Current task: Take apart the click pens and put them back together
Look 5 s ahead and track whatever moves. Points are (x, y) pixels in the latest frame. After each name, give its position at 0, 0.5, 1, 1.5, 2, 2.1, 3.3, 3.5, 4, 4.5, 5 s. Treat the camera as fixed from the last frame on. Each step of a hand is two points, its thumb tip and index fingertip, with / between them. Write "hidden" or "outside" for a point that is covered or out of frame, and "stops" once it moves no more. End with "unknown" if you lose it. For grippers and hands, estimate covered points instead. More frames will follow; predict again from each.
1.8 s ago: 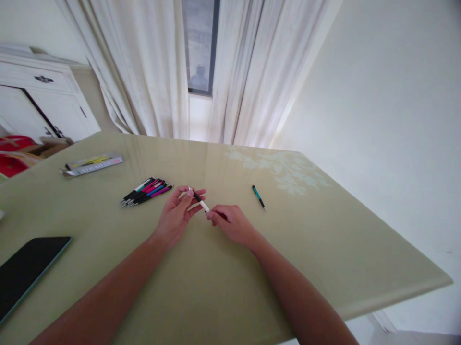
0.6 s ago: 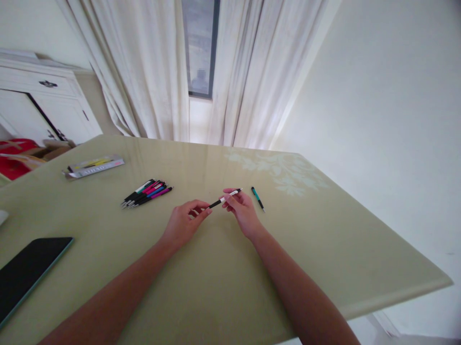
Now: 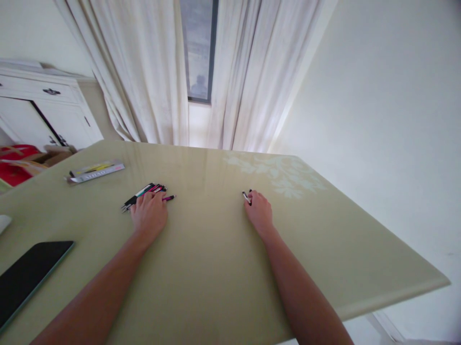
purple click pen barrel: (167, 198) (200, 208) (212, 208) stops
left hand: (164, 200)/(166, 196) (199, 208)/(203, 207) (202, 209)/(203, 210) (204, 211)/(205, 209) (205, 212)/(205, 212) (205, 212)/(205, 211) (204, 211)/(203, 215) (205, 212)/(203, 214) (205, 212)/(204, 216) (205, 212)/(205, 210) (205, 213)/(206, 214)
right hand: (249, 200)/(248, 198) (231, 198)/(231, 197) (220, 206)/(218, 211) (219, 207)/(215, 210) (251, 199)/(252, 202) (252, 199)/(253, 202) (213, 213)/(213, 213) stops

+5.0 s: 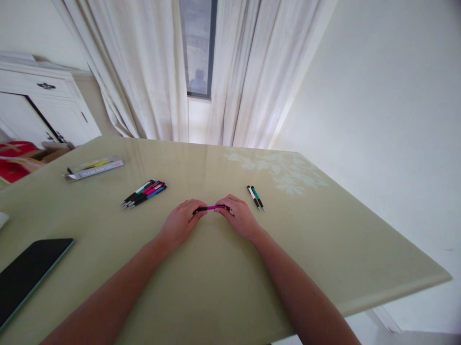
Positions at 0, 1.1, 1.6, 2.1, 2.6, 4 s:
purple click pen barrel: (215, 207) (223, 204) (228, 200) stops
thin ink refill: hidden (210, 204) (221, 196) (211, 203) (204, 204) (204, 204)
left hand: (206, 210)/(207, 211) (198, 207)/(207, 205) (192, 204)/(198, 203) (199, 206)/(204, 206) (205, 211)/(212, 210) (205, 205)/(204, 205)
right hand: (216, 209)/(214, 208) (217, 207)/(218, 204) (232, 196)/(232, 201) (215, 211)/(217, 213) (208, 213)/(210, 213) (213, 206)/(216, 207)

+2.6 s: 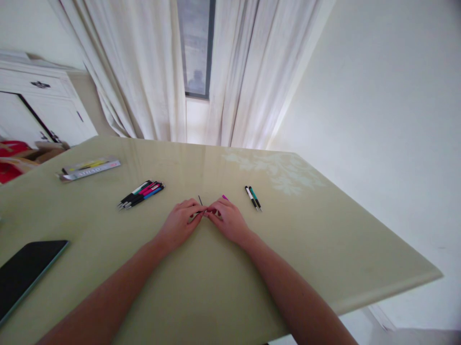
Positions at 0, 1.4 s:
left hand: (203, 212)/(210, 210) (203, 206)/(202, 205)
right hand: (205, 214)/(207, 214) (211, 207)/(214, 207)

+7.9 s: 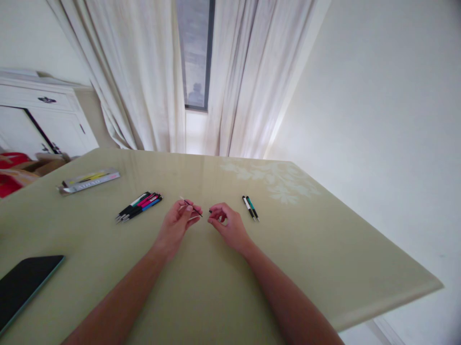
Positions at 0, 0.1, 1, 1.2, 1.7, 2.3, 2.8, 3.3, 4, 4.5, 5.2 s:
purple click pen barrel: hidden hidden hidden hidden hidden hidden (224, 212) (217, 209) (217, 214) (215, 218) (216, 219)
black grip section of the purple pen: hidden hidden hidden hidden (213, 216) (202, 216) (202, 218) (190, 219) (195, 218) stops
thin ink refill: (192, 207) (190, 207) (195, 210) (202, 211) (183, 204) (191, 208) (196, 208) (199, 213) (206, 217) hidden hidden
left hand: (194, 207)/(192, 208) (192, 206)/(189, 206) (196, 208)/(193, 207) (203, 212)/(201, 213) (187, 204)/(184, 203) (193, 207)/(191, 205) (198, 207)/(193, 201) (200, 213)/(205, 212) (206, 220)/(204, 215) (209, 221)/(208, 219) (207, 220)/(203, 215)
right hand: (209, 219)/(210, 211) (208, 221)/(210, 212) (208, 220)/(209, 213) (209, 218)/(209, 214) (216, 220)/(214, 218) (207, 222)/(207, 220) (226, 216)/(224, 212) (221, 213)/(214, 208) (215, 218)/(217, 213) (212, 221)/(214, 214) (211, 219)/(213, 218)

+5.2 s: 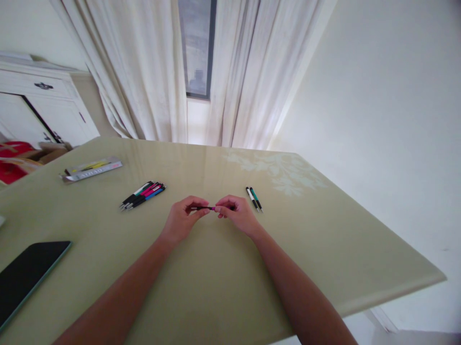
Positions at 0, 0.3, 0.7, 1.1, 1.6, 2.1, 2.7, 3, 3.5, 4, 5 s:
purple click pen barrel: (220, 209) (221, 207) (222, 205) (223, 204) (223, 203) (221, 204) (225, 202) (229, 199) (227, 199) (267, 185) (259, 197)
black grip section of the purple pen: (202, 208) (206, 207) (211, 204) (211, 202) (211, 201) (210, 203) (212, 204) (218, 205) (216, 206) hidden hidden
pink click pen barrel: (150, 191) (150, 191) (150, 191) (150, 191) (150, 191) (150, 191) (150, 191) (150, 191) (150, 191) (173, 197) (213, 208)
left hand: (211, 209)/(207, 205) (210, 208)/(207, 205) (205, 203)/(203, 200) (207, 203)/(205, 204) (205, 200)/(204, 199) (206, 201)/(204, 203) (208, 205)/(206, 204) (215, 211)/(213, 207) (213, 211)/(212, 209) (175, 194)/(172, 187) (210, 209)/(211, 207)
right hand: (215, 208)/(216, 207) (216, 206)/(217, 206) (217, 204)/(219, 205) (218, 202)/(220, 203) (219, 203)/(221, 204) (218, 205)/(220, 205) (222, 200)/(226, 198) (229, 192)/(231, 189) (227, 194)/(230, 187) (262, 180)/(256, 186) (214, 211)/(213, 211)

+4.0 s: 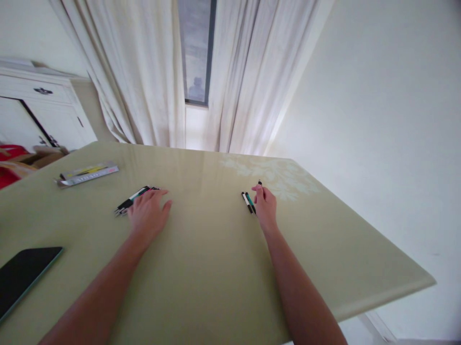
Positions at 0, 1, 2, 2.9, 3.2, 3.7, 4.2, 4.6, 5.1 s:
purple click pen barrel: (261, 190) (254, 202) stops
pink click pen barrel: (169, 202) (208, 213) (210, 211) (210, 213) (210, 212) (220, 207) (216, 213) stops
black grip section of the pink pen: hidden (196, 212) (197, 211) (196, 215) (196, 215) (189, 209) (192, 213) (189, 211) (186, 212)
thin ink refill: hidden hidden hidden hidden hidden (197, 206) (208, 209) (209, 207) (206, 212)
left hand: (171, 199)/(168, 192) (206, 214)/(206, 212) (202, 214)/(200, 215) (202, 214)/(200, 217) (202, 216)/(202, 215) (191, 209)/(194, 208) (201, 212)/(201, 214) (197, 210)/(198, 212) (193, 209)/(193, 211)
right hand: (257, 185)/(251, 191) (210, 216)/(209, 216) (211, 215)/(212, 214) (210, 215)/(210, 214) (211, 215)/(210, 212) (219, 210)/(220, 210) (214, 208)/(213, 211) (218, 206)/(216, 207) (215, 217)/(218, 220)

